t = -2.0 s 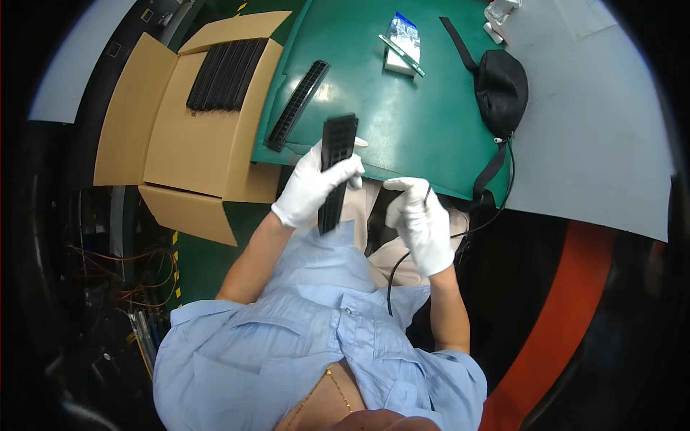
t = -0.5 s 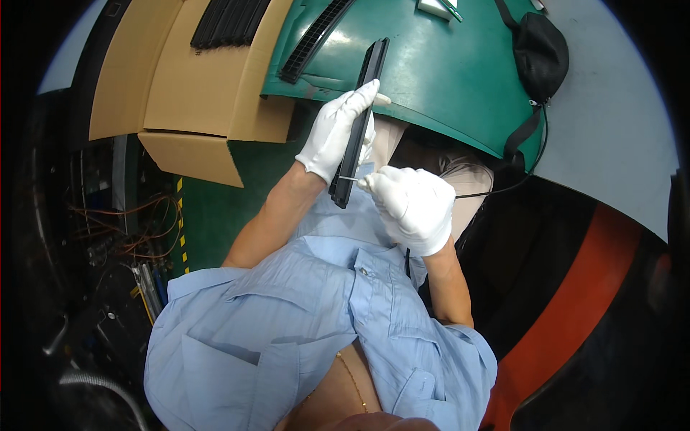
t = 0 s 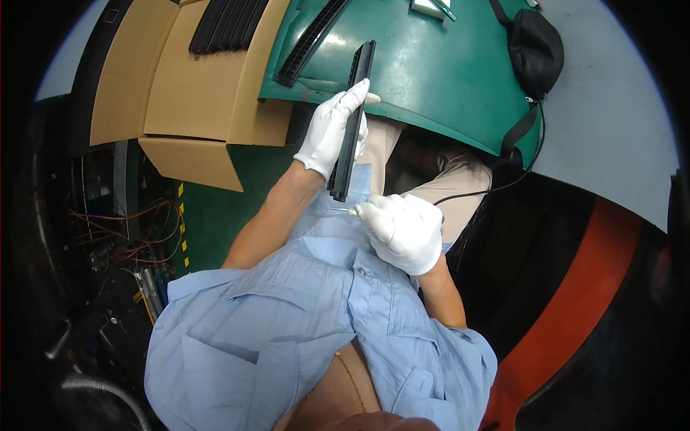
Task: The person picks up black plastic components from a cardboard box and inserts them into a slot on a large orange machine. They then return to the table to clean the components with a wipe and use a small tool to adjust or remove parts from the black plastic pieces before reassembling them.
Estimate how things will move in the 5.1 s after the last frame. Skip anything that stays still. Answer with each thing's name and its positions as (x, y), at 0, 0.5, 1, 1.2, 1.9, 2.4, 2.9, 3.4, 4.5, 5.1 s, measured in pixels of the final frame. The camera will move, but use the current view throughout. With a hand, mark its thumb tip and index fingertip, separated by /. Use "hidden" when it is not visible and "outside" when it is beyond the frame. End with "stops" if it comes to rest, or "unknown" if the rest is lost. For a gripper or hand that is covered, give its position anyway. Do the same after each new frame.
long black plastic grille: (353, 121) (354, 153) (358, 198) (360, 194) (369, 172) (374, 183) (378, 198) (415, 106) (352, 113) (363, 165)
yellow-handled scraper tool: (350, 211) (362, 177) (404, 139) (416, 126) (385, 157) (390, 194) hidden hidden hidden hidden
left hand: (361, 83)/(377, 104) (339, 113)/(369, 147) (344, 169)/(362, 210) (343, 175)/(364, 198) (347, 114)/(374, 174) (354, 126)/(373, 187) (344, 137)/(401, 166) (317, 57)/(301, 32) (364, 78)/(380, 93) (348, 125)/(358, 174)
right hand: (369, 218)/(367, 208) (375, 184)/(376, 181) (412, 148)/(420, 145) (423, 130)/(430, 124) (394, 164)/(401, 154) (406, 202)/(401, 190) (399, 178)/(412, 183) (433, 185)/(447, 170) (359, 223)/(353, 212) (391, 182)/(384, 173)

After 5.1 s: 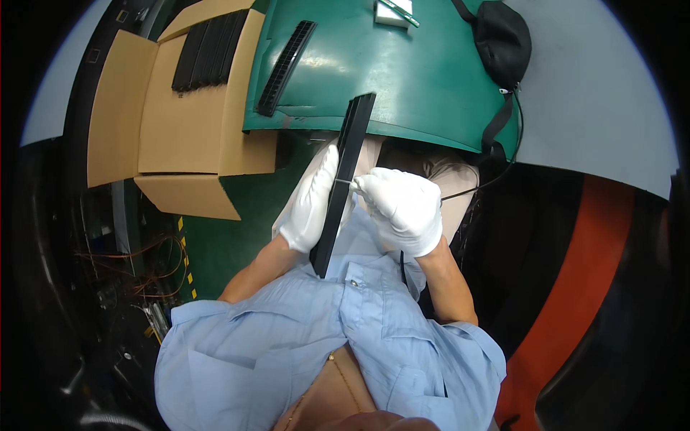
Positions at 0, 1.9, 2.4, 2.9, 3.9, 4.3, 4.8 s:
long black plastic grille: (343, 183) (354, 199) (352, 206) (293, 175) (303, 136) (306, 136) (368, 135)
yellow-handled scraper tool: hidden (373, 212) (371, 181) (381, 204) (390, 65) (404, 66) (404, 66)
left hand: (324, 148)/(340, 192) (332, 147)/(351, 205) (320, 153)/(355, 209) (213, 96)/(219, 149) (288, 157)/(302, 165) (288, 152)/(307, 163) (287, 82)/(261, 67)
right hand: (371, 195)/(363, 187) (389, 222)/(381, 210) (388, 188)/(378, 178) (351, 220)/(358, 211) (382, 77)/(394, 60) (370, 95)/(371, 91) (433, 124)/(424, 125)

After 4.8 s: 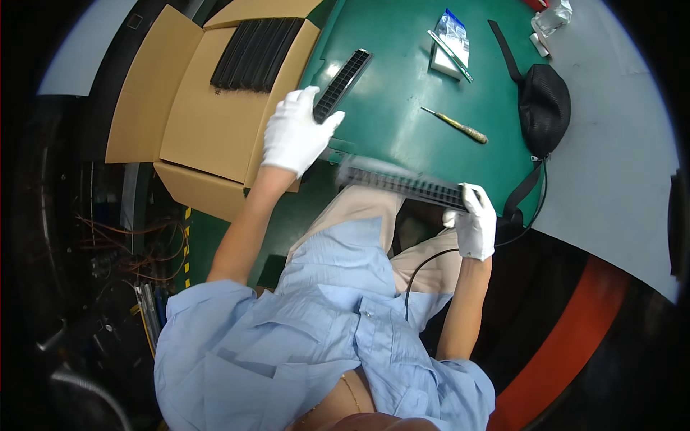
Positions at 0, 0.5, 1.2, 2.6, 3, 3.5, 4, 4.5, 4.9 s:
long black plastic grille: (404, 185) (422, 161) (379, 165) (366, 218) (360, 219) stops
long black plastic grille: (337, 88) (346, 121) (365, 163) (358, 221) (352, 221) stops
left hand: (336, 115)/(312, 90) (347, 137)/(342, 129) (383, 180)/(380, 178) (382, 206)/(379, 179) (366, 208)/(366, 173) (350, 204)/(355, 167) (340, 184)/(347, 162) (341, 164)/(348, 161) (342, 161)/(347, 164)
right hand: (468, 188)/(458, 185) (444, 196)/(443, 186) (369, 230)/(397, 194) (358, 247)/(369, 224) (367, 254)/(378, 236) (377, 272)/(387, 250) (378, 280)/(386, 253) (374, 273)/(392, 234) (373, 267)/(388, 221)

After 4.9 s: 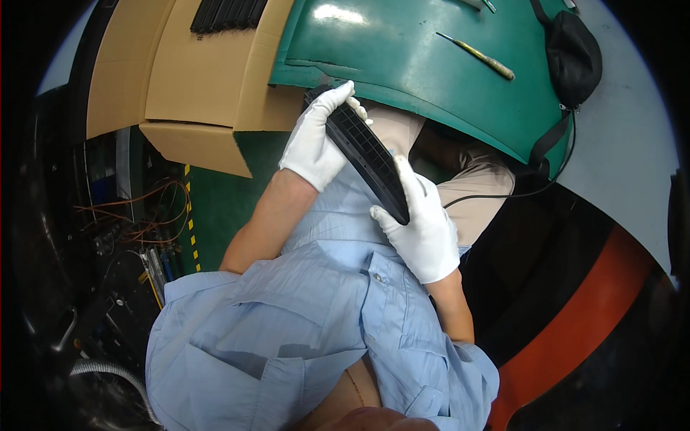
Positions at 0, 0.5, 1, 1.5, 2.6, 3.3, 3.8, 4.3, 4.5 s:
long black plastic grille: (367, 156) (362, 151) (358, 157) (358, 161) (364, 155) (357, 159) (354, 156) (353, 106) (308, 82)
long black plastic grille: (359, 163) (356, 158) (365, 151) (368, 153) (358, 162) (351, 164) (348, 163) (329, 113) (290, 91)
left hand: (343, 86)/(349, 90) (343, 96)/(346, 90) (309, 115)/(326, 81) (328, 95)/(337, 82) (282, 75)/(339, 80) (268, 92)/(325, 86) (265, 84)/(328, 83) (351, 118)/(351, 99) (311, 89)/(303, 76)
right hand: (383, 213)/(401, 158) (392, 210)/(392, 161) (375, 222)/(399, 180) (382, 219)/(409, 180) (427, 173)/(384, 196) (427, 179)/(389, 184) (408, 187)/(395, 176) (366, 175)/(366, 166) (324, 155)/(332, 135)

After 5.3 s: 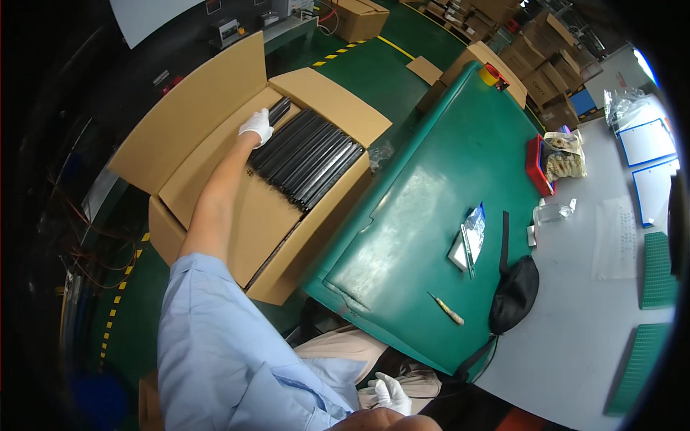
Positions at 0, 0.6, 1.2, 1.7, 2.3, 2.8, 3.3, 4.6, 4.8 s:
long black plastic grille: (276, 115) (295, 115) hidden hidden hidden hidden hidden hidden hidden
long black plastic grille: (272, 112) (292, 112) hidden hidden hidden hidden hidden hidden hidden
orange sliding machine door with window: (520, 421) (520, 421) (520, 421) hidden hidden hidden hidden outside (576, 421)
left hand: (272, 127)/(264, 114) (310, 125)/(285, 111) (310, 113)/(289, 99) (441, 153)/(437, 125) unknown
right hand: (379, 381)/(379, 374) (415, 399)/(412, 396) unknown

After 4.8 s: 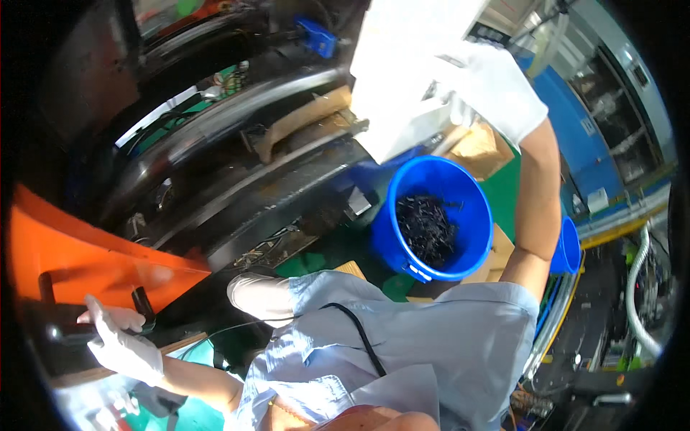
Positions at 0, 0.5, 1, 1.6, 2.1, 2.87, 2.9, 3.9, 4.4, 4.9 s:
yellow-handled scraper tool: (236, 417) (236, 417) (236, 417) (236, 417) (236, 417) (236, 417) (236, 417) (236, 417) (236, 417) (245, 428)
orange sliding machine door with window: (70, 275) hidden hidden hidden hidden (218, 67) (225, 65) (167, 153) stops
long black plastic grille: outside outside outside outside outside (556, 173) (561, 175) (372, 279) (241, 408) outside
long black plastic grille: hidden hidden hidden outside outside (535, 121) (541, 126) (303, 229) outside outside
left hand: (91, 295)/(113, 319) (109, 298)/(122, 321) (117, 318)/(114, 323) (120, 294)/(117, 301) (131, 291)/(128, 294) (441, 149)/(430, 138) (453, 147)/(444, 136) (317, 258)/(293, 194) outside outside
right hand: (428, 73)/(408, 62) outside outside unknown

